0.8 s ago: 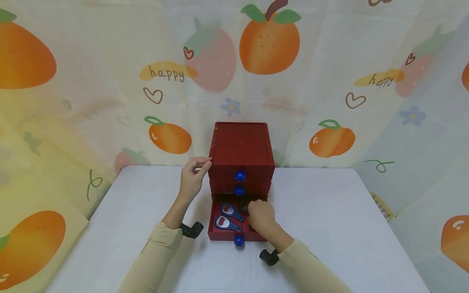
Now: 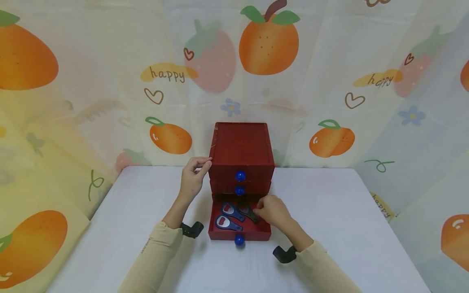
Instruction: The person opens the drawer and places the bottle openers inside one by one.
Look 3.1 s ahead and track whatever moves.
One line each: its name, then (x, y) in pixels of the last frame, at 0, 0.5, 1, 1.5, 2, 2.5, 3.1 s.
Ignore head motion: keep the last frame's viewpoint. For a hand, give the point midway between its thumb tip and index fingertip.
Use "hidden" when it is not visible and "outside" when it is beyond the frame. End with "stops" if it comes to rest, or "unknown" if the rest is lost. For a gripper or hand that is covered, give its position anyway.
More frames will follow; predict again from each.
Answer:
red drawer with blue knob: (240, 222) (240, 222) (240, 222) (239, 222) (239, 212) (239, 202) (240, 199)
right hand: (251, 212) (251, 223) (239, 246) (234, 245) (234, 226) (233, 211) (233, 206)

